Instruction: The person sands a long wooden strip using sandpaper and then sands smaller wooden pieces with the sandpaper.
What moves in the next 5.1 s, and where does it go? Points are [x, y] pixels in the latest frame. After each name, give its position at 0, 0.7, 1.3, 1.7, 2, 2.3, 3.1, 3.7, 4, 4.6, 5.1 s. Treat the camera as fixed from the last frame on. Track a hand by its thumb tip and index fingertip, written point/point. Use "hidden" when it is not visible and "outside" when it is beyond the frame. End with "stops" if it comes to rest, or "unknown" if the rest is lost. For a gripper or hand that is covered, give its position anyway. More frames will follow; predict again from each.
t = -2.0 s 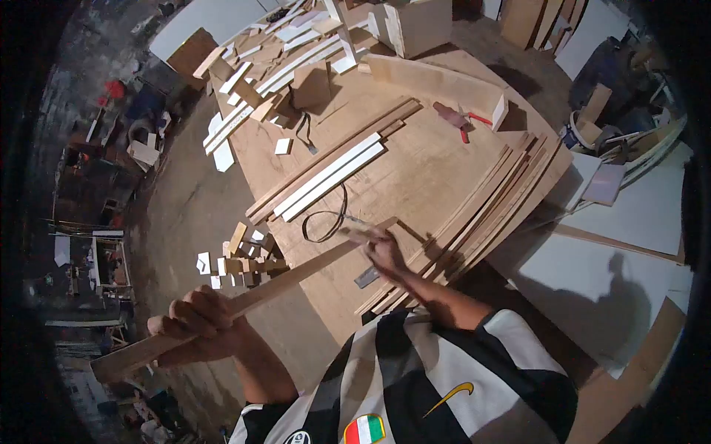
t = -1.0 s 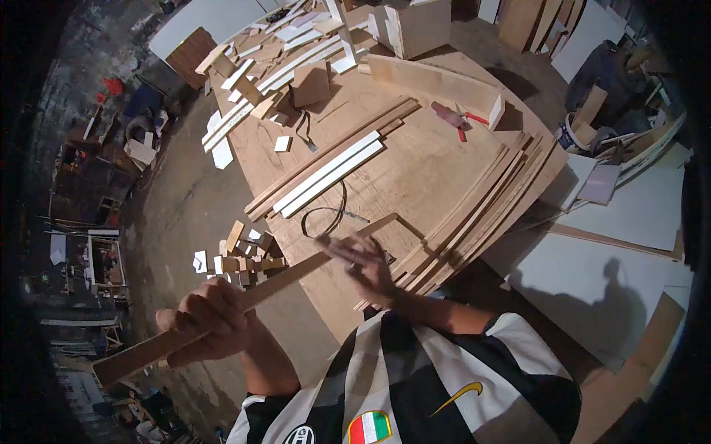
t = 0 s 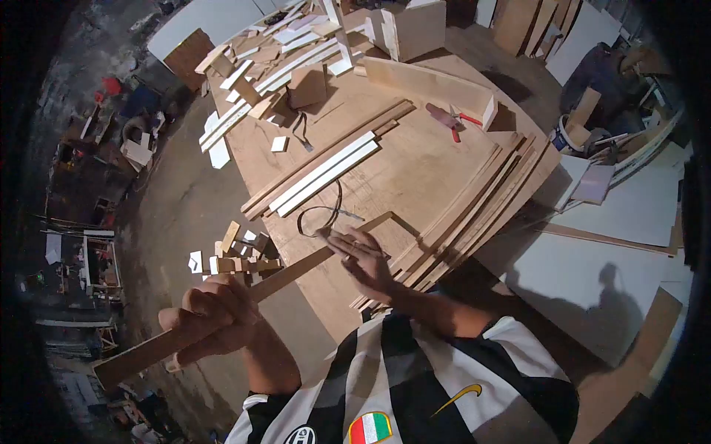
long wooden strip: [267, 286] [319, 243] [333, 243] [300, 267] [274, 277] [263, 276] [282, 273] [279, 276] [276, 280] [280, 279] [286, 272]
folded piece of sandpaper: [334, 241] [379, 214] [392, 208] [400, 205] [416, 219] [407, 231] [381, 217] [363, 226] [342, 239] [348, 230] [347, 231]
left hand: [175, 366]/[189, 326] [175, 340]/[219, 295] [198, 355]/[238, 316] [182, 359]/[208, 320] [179, 348]/[189, 318] [177, 332]/[179, 307] [186, 351]/[214, 333] [190, 355]/[217, 332] [192, 357]/[221, 337] [195, 359]/[222, 337] [193, 355]/[220, 332]
right hand: [344, 260]/[337, 238] [384, 219]/[376, 209] [393, 211]/[394, 212] [401, 200]/[402, 206] [418, 212]/[418, 212] [407, 224]/[408, 222] [382, 220]/[383, 214] [375, 239]/[364, 224] [359, 248]/[346, 227] [361, 244]/[343, 223] [362, 242]/[348, 225]

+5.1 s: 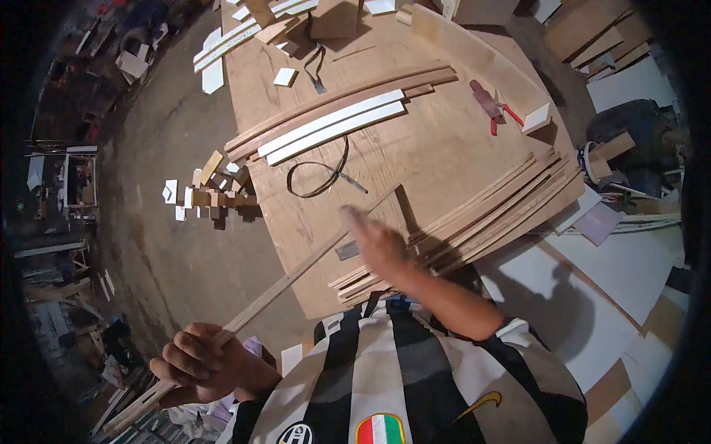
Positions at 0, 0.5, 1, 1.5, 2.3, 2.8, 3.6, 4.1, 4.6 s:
long wooden strip: [270, 294] [275, 285] [284, 274] [283, 269] [280, 255] [296, 170] [307, 154] [295, 165] [278, 165]
folded piece of sandpaper: [350, 218] [374, 199] [386, 187] [373, 194] [389, 185] [413, 152] [409, 153] [402, 153] [409, 153]
left hand: [162, 407]/[188, 381] [159, 402]/[187, 380] [154, 392]/[181, 373] [148, 384]/[178, 368] [132, 356]/[153, 343] [82, 236]/[136, 216] [131, 135]/[151, 155] [92, 200]/[136, 173] [99, 198]/[126, 177]
right hand: [365, 236]/[353, 210] [386, 212]/[379, 192] [391, 199]/[380, 178] [386, 207]/[373, 186] [394, 198]/[386, 179] [419, 162]/[415, 146] [414, 157]/[410, 148] stops

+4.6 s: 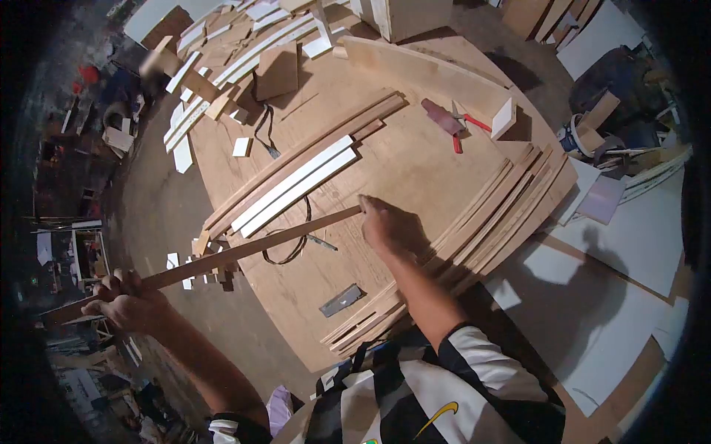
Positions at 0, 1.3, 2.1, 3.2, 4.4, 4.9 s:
long wooden strip: [228, 256] [262, 292] [276, 278] [256, 290] [296, 304] [301, 306]
folded piece of sandpaper: [364, 203] [340, 224] [256, 281] [237, 262] [304, 254] [307, 260]
left hand: [95, 308]/[109, 292] [165, 354]/[179, 343] [280, 334]/[262, 312] [249, 337]/[267, 325] [281, 337]/[296, 328] [284, 340]/[300, 332]
right hand: [367, 210]/[362, 194] [366, 232]/[350, 219] [264, 303]/[267, 291] [282, 283]/[236, 263] [329, 274]/[293, 262] [342, 261]/[303, 252]

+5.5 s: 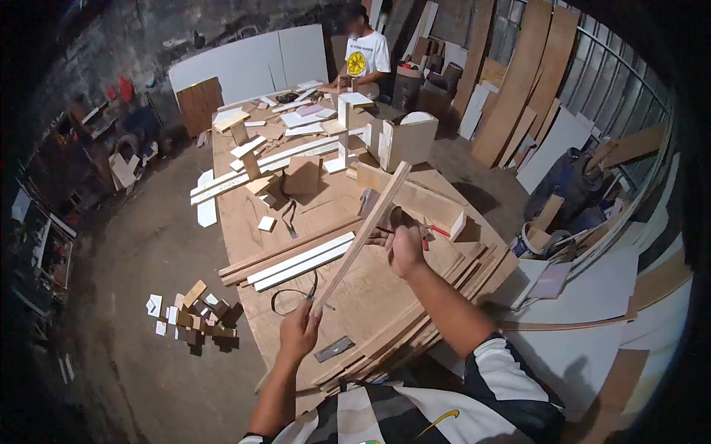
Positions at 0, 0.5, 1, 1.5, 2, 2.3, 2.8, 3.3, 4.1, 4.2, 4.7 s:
long wooden strip: [342, 269] [384, 233] [389, 196] [375, 216] [437, 203] [473, 192] [444, 207] [333, 303] [310, 323] [296, 318] [305, 298]
folded piece of sandpaper: [373, 206] [401, 179] [426, 185] [454, 192] [448, 165] [462, 115] [421, 143] [292, 301] [254, 344] [244, 307] [240, 308]
left hand: [319, 309]/[314, 310] [360, 266]/[351, 245] [421, 212]/[410, 176] [316, 215]/[383, 210] [425, 164]/[435, 154] [471, 170]/[464, 163] [425, 173]/[446, 203] [302, 303]/[347, 295] [269, 310]/[302, 282] [273, 312]/[304, 292] [290, 282]/[318, 283]
right hand: [391, 211]/[375, 212] [422, 194]/[404, 205] [419, 217]/[401, 175] [454, 206]/[465, 173] [461, 167]/[465, 162] [472, 123]/[486, 122] [430, 140]/[438, 132] [309, 294]/[322, 273] [261, 337]/[260, 317] [249, 302]/[256, 286] [248, 303]/[250, 285]

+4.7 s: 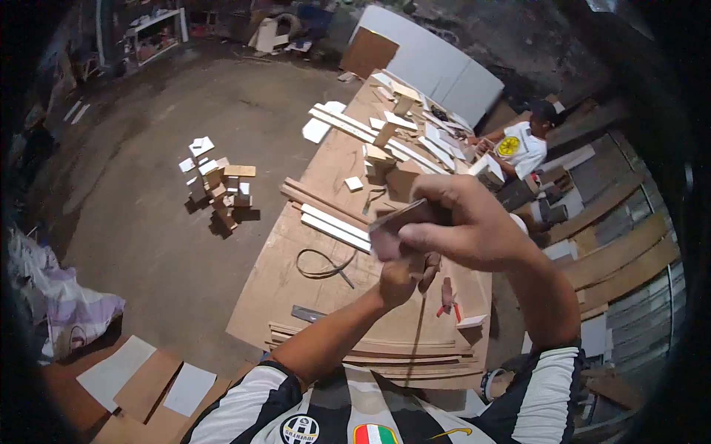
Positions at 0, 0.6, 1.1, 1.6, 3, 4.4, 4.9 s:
long wooden strip: [414, 268] [441, 271] [432, 261] [443, 270] [432, 254] [427, 271] [423, 263]
folded piece of sandpaper: [397, 231] [437, 251] [437, 244] [446, 236] [450, 216] [448, 213] [445, 257]
left hand: [422, 248]/[430, 266] [462, 250]/[467, 240] [441, 249]/[460, 250] [445, 255]/[451, 229] [436, 229]/[442, 223] [442, 269]/[443, 266] [422, 258]/[431, 253]
right hand: [412, 234]/[426, 224] [450, 246]/[463, 232] [449, 245]/[468, 234] [463, 242]/[477, 229] [462, 222]/[474, 206] [458, 219]/[459, 229] [446, 257]/[445, 270]

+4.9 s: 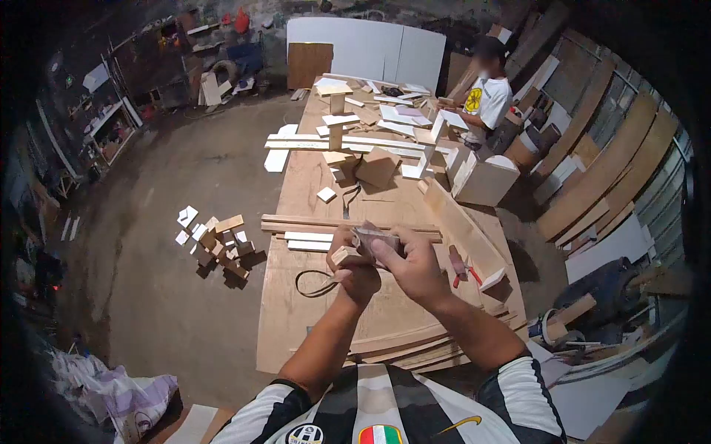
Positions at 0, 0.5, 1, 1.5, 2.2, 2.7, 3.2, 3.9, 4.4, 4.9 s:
long wooden strip: [353, 256] [360, 261] [398, 239] [393, 213] [374, 219] [357, 233] [348, 240] [329, 235] [322, 240] [314, 227]
folded piece of sandpaper: [375, 242] [431, 257] [449, 216] [381, 237] [384, 219] [389, 191] [362, 160] [319, 161] [310, 216] [317, 164]
left hand: [340, 254]/[366, 242] [251, 258]/[284, 247] [252, 277]/[258, 274] [306, 252]/[315, 253] [387, 241]/[389, 197] [378, 220]/[367, 202] [355, 233]/[342, 225] [341, 227]/[323, 218] [333, 216]/[322, 208] [332, 231]/[318, 218]
right hand: [375, 242]/[384, 255] [430, 260]/[426, 261] [447, 221]/[446, 217] [389, 236]/[384, 226] [338, 270]/[335, 254] [420, 193]/[413, 187] [369, 157]/[388, 157] [330, 150]/[350, 155] [327, 202]/[347, 198] [327, 176]/[345, 175]

